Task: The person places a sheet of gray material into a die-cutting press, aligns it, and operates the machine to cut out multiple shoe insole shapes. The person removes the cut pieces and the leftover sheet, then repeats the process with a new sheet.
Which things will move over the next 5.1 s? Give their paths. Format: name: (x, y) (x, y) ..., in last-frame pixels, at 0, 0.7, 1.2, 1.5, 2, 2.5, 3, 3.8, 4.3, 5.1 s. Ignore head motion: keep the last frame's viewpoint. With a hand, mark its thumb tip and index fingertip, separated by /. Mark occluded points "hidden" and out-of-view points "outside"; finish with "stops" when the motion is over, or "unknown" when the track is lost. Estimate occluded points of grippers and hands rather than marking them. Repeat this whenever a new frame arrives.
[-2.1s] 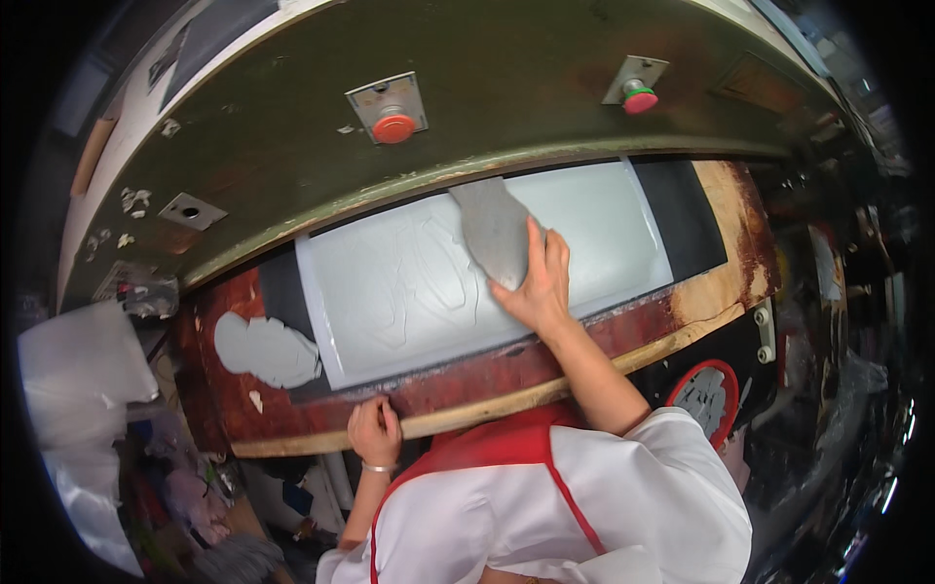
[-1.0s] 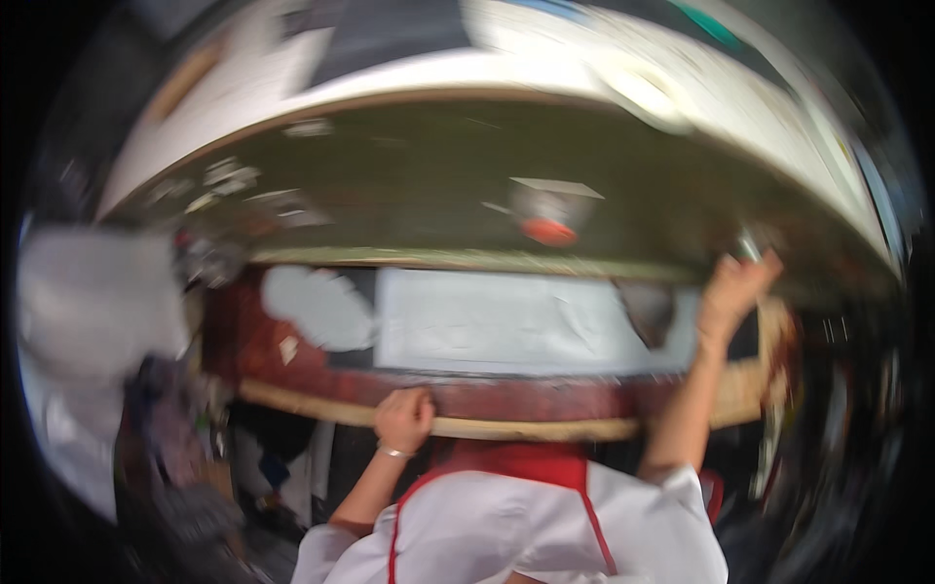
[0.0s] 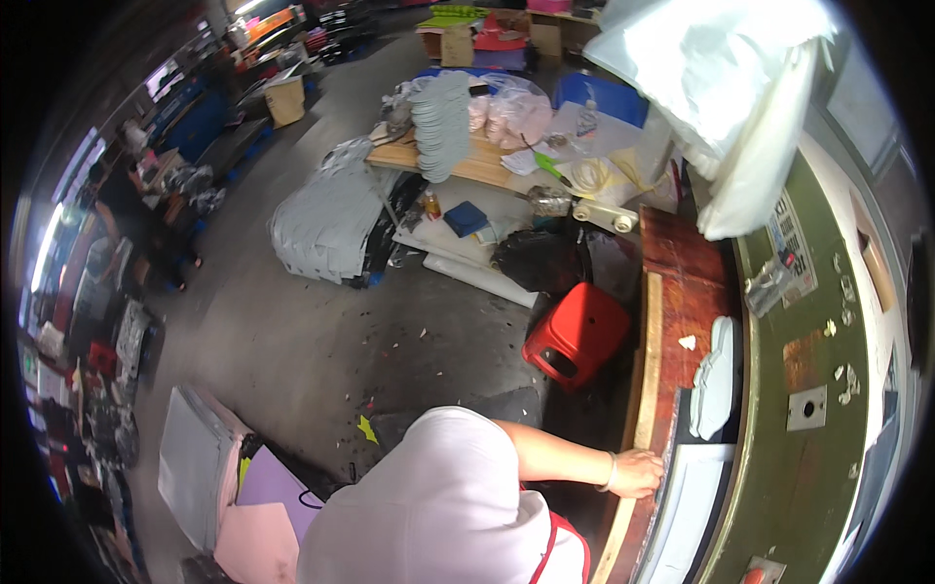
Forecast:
large gray material sheet: (687, 523) (600, 537) (581, 534) (589, 526) (611, 519) (631, 507) (645, 527) (588, 520) (577, 547) (592, 566)
red-brown wooden sliding press board: (640, 504) (502, 525) outside outside (554, 546) (589, 532) (597, 546) (447, 501) (445, 456) (445, 456)
left hand: (646, 492)/(644, 486) (613, 421)/(600, 409) (561, 395)/(549, 384) (568, 392)/(556, 385) (626, 400)/(620, 391) (676, 395)/(669, 385) (666, 401)/(662, 394) (585, 387)/(594, 383) (572, 500)/(578, 500) outside

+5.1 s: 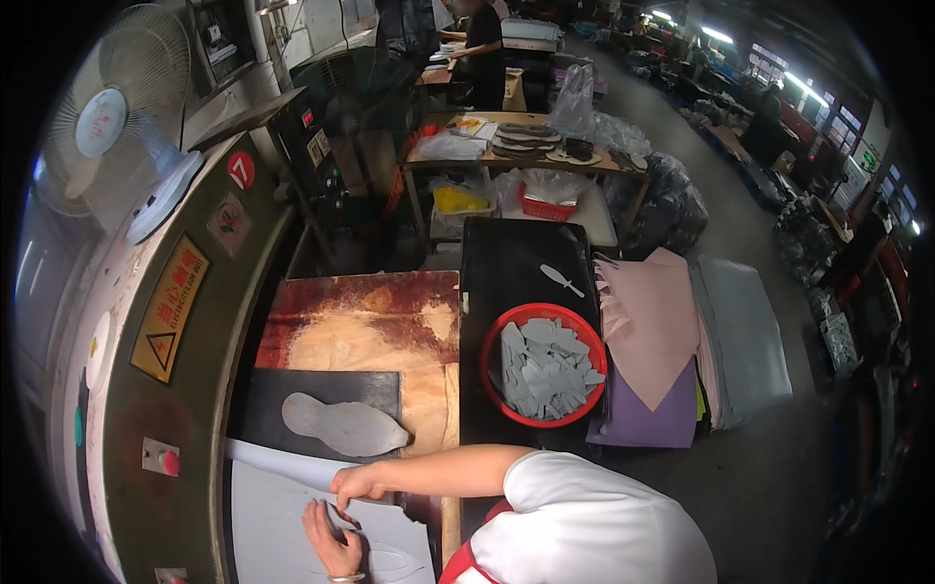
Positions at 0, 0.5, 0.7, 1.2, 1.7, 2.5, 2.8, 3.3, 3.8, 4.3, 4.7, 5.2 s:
large gray material sheet: (314, 533) (338, 569) (339, 571) (327, 578) outside outside outside outside outside outside outside (341, 520)
bunch of gray cut insoles: (333, 537) (190, 546) (197, 570) (365, 561) outside outside outside outside hidden outside hidden hidden
left hand: (345, 535)/(317, 506) (169, 554)/(167, 545) (200, 583)/(187, 565) (401, 573)/(376, 556) outside outside outside outside unknown
right hand: (341, 510)/(334, 506) (417, 509)/(413, 508) (419, 522)/(407, 513) (416, 542)/(397, 532) (427, 564)/(411, 542) (426, 576)/(414, 580) outside outside outside outside outside (432, 403)/(434, 397)

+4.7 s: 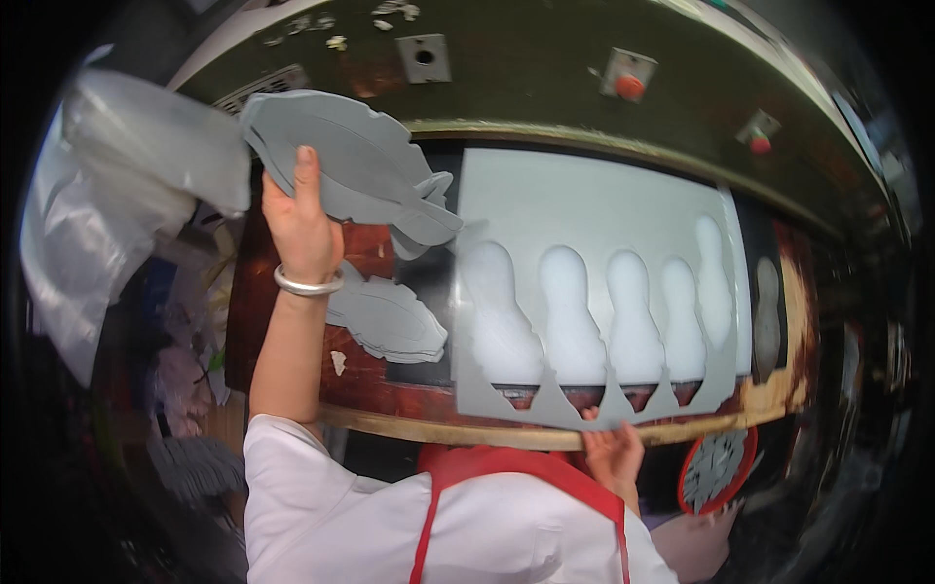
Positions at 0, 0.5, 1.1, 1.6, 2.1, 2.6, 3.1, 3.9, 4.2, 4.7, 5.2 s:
sole-shaped metal cutting die: (767, 315) (767, 315) (767, 315) (767, 315) (764, 299) (660, 226) (536, 213) (562, 292) (562, 292) (562, 292) (596, 383)
large gray material sheet: (599, 277) (608, 275) (610, 302) (587, 268) (602, 265) (599, 248) (619, 248) (618, 311) (623, 309) (612, 357) (606, 374)
red-brown wooden sliding press board: (526, 435) (526, 435) (526, 435) (526, 435) (526, 435) (526, 435) (526, 435) (583, 371) (585, 367) (570, 455) (554, 490)
bunch of gray cut insoles: (348, 161) (305, 229) hidden hidden hidden hidden hidden hidden hidden hidden hidden
left hand: (302, 154)/(303, 133) (293, 254)/(286, 225) (456, 372)/(432, 344) (404, 306)/(397, 295) (440, 299)/(424, 281) (484, 294)/(469, 271) (494, 286)/(482, 262) (474, 343)/(465, 354) (476, 351)/(469, 362) (473, 422)/(464, 427) (474, 458)/(469, 462)
right hand: (621, 421)/(606, 407) (759, 395)/(752, 392) (736, 378)/(733, 381) (736, 362)/(763, 345) (736, 347)/(761, 311) (670, 287)/(678, 242) (547, 266)/(580, 204) (738, 330)/(769, 329) (672, 351)/(671, 354) (530, 394)/(565, 338) (589, 438)/(618, 390)

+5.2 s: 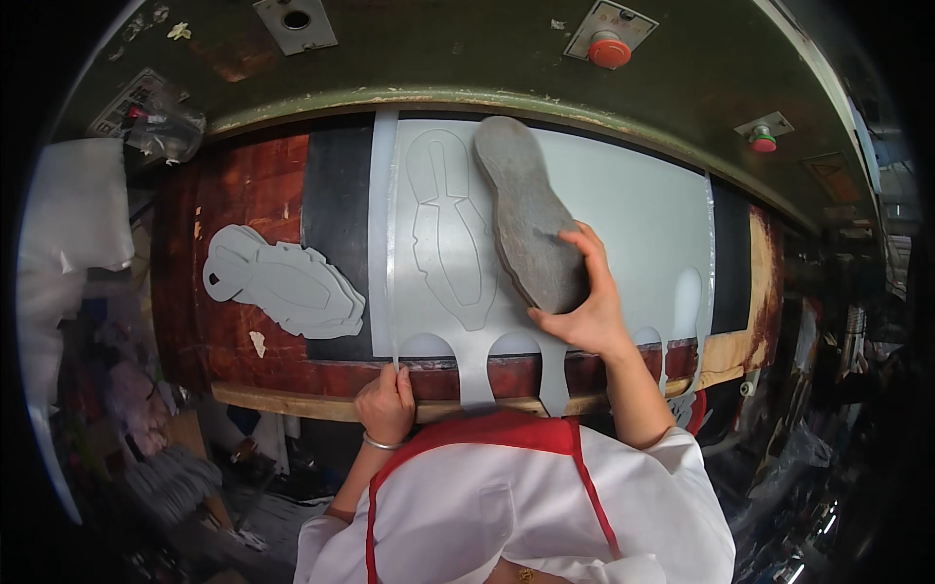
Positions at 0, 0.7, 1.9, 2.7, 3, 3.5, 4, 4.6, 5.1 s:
sole-shaped metal cutting die: (529, 216) (552, 139) (552, 139) (577, 130) (599, 132) (599, 132) (599, 132) (618, 159) (747, 245)
large gray material sheet: (548, 248) (539, 179) (542, 191) (526, 174) (536, 176) (543, 129) (546, 110) (565, 182) (585, 204)
red-brown wooden sliding press board: (504, 384) (538, 225) (526, 280) (481, 291) (498, 275) (525, 188) (516, 183) (508, 364) (508, 364)
left hand: (403, 368)/(399, 376) (381, 213)/(382, 224) (363, 244)/(361, 258) (369, 255)/(368, 262) (374, 229)/(376, 238) (400, 122)/(396, 137) (393, 139)/(390, 159) (476, 218)/(480, 196) (614, 319)/(647, 300)
right hand: (537, 308)/(560, 231) (729, 121)/(772, 153) (542, 200)/(595, 157) (567, 202)/(607, 151) (641, 116)/(695, 110) (676, 71)/(722, 82) (622, 144)/(624, 165) (610, 229)/(639, 176) (726, 278)/(747, 268)

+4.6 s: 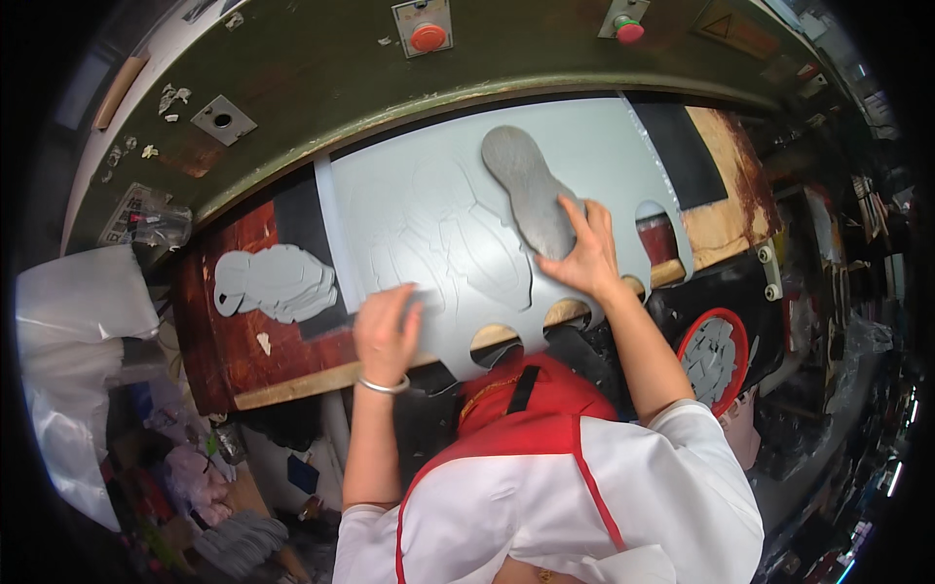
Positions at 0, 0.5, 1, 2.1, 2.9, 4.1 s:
sole-shaped metal cutting die: (532, 193) (698, 232) (713, 255) stops
large gray material sheet: (489, 226) (513, 238) (525, 244) (494, 263) (480, 259) (462, 252)
small stack of gray insoles: (276, 283) (276, 283) (276, 283) (276, 283) (276, 283) (287, 340)
bunch of gray cut insoles: (482, 245) (482, 245) (538, 299) (236, 161) (309, 253) hidden
left hand: (413, 305)/(409, 290) (556, 341)/(583, 321) (559, 334)/(576, 324) (225, 226)/(218, 202) (297, 303)/(291, 287) (339, 384)/(317, 347)
right hand: (544, 256)/(562, 197) (680, 267)/(707, 248) (664, 317)/(680, 299) (523, 389)/(524, 377) (497, 378)/(497, 376) (362, 361)/(349, 364)

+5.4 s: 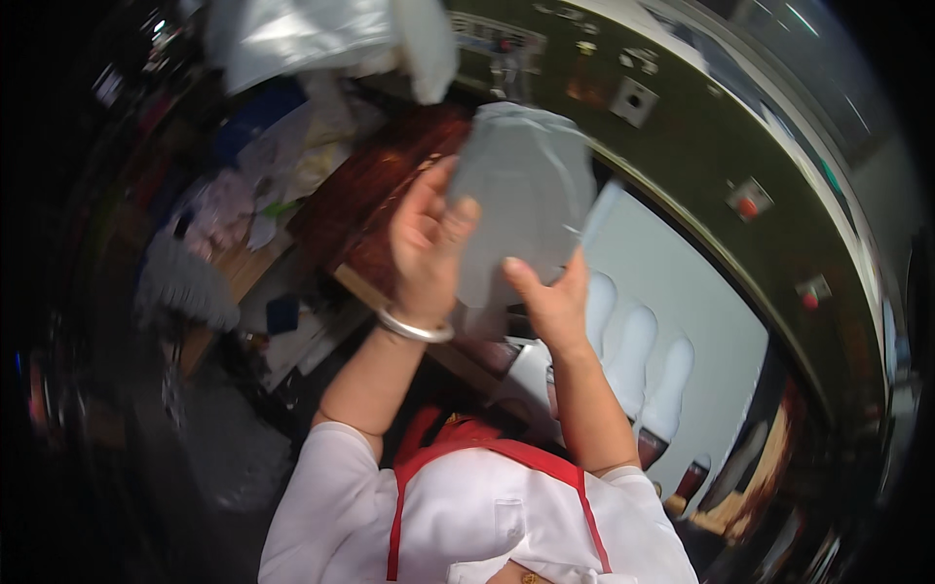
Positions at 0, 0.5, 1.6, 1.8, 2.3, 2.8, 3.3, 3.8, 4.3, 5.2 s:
small stack of gray insoles: (519, 212) (383, 276) (161, 216) (189, 190) (169, 236) (166, 244) (166, 244) (168, 247) (168, 247) hidden
left hand: (465, 204)/(457, 159) (388, 368)/(310, 284) (185, 256)/(152, 252) (205, 240)/(184, 229) (161, 250)/(171, 247) (163, 269)/(156, 260) (159, 273)/(165, 264) (142, 298)/(141, 291) (283, 312)/(282, 301) (207, 322)/(210, 318)
right hand: (503, 279)/(536, 225) (478, 271)/(428, 225) (204, 191)/(204, 185) (230, 175)/(237, 175) (178, 223)/(190, 211) (194, 218)/(215, 208) (183, 260)/(201, 232) (298, 293)/(306, 289) (370, 360)/(382, 349) (266, 298)/(256, 314)

